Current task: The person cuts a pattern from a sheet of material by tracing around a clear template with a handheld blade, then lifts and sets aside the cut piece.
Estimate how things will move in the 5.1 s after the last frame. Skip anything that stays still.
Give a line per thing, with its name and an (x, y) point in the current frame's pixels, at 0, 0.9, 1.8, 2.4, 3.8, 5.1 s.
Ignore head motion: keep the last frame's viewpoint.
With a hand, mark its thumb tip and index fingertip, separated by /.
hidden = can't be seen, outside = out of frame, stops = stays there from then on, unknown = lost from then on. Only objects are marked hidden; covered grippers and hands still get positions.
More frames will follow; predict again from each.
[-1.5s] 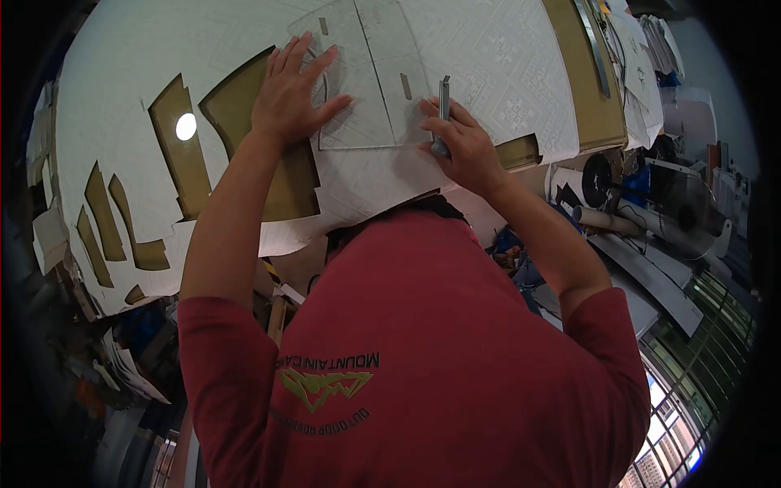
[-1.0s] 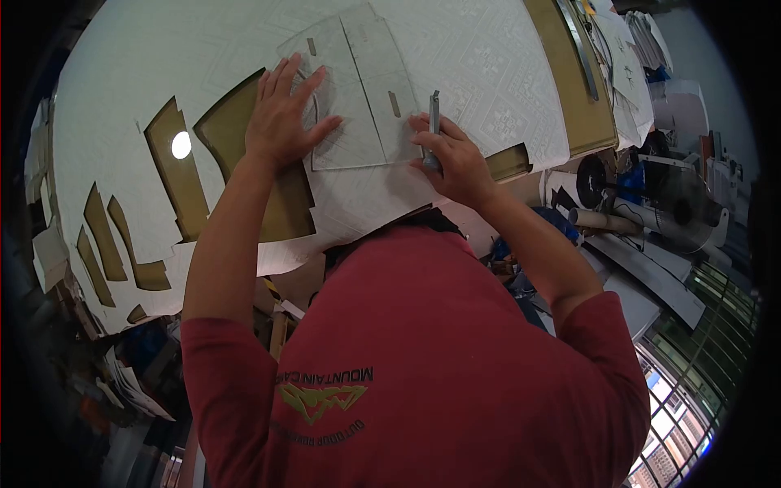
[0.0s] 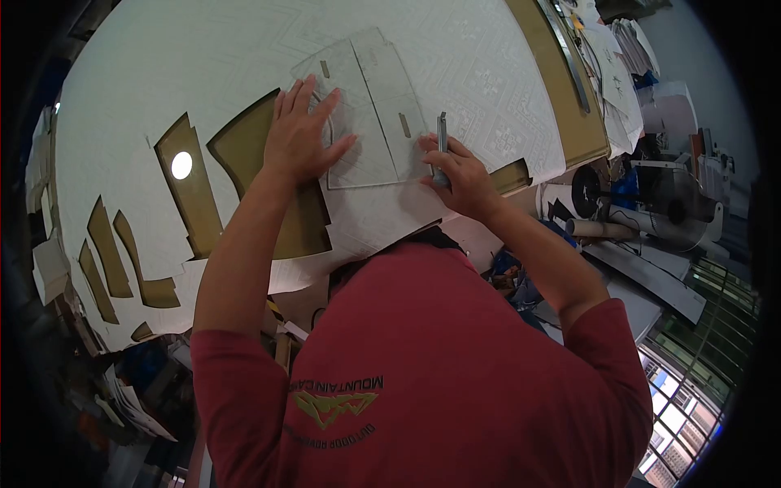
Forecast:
clear plastic template: (362, 115) (367, 115) (377, 124) hidden (375, 122) (376, 126)
grey utility knife: (442, 148) (443, 149) (471, 178) (456, 174) (457, 189) (470, 144)
left hand: (349, 132)/(339, 89) (376, 170)/(369, 87) (370, 171)/(377, 80) unknown
right hand: (425, 180)/(428, 159) (422, 182)/(430, 161) (463, 184)/(461, 175) (450, 182)/(449, 174) (448, 186)/(455, 180) (465, 151)/(462, 143)

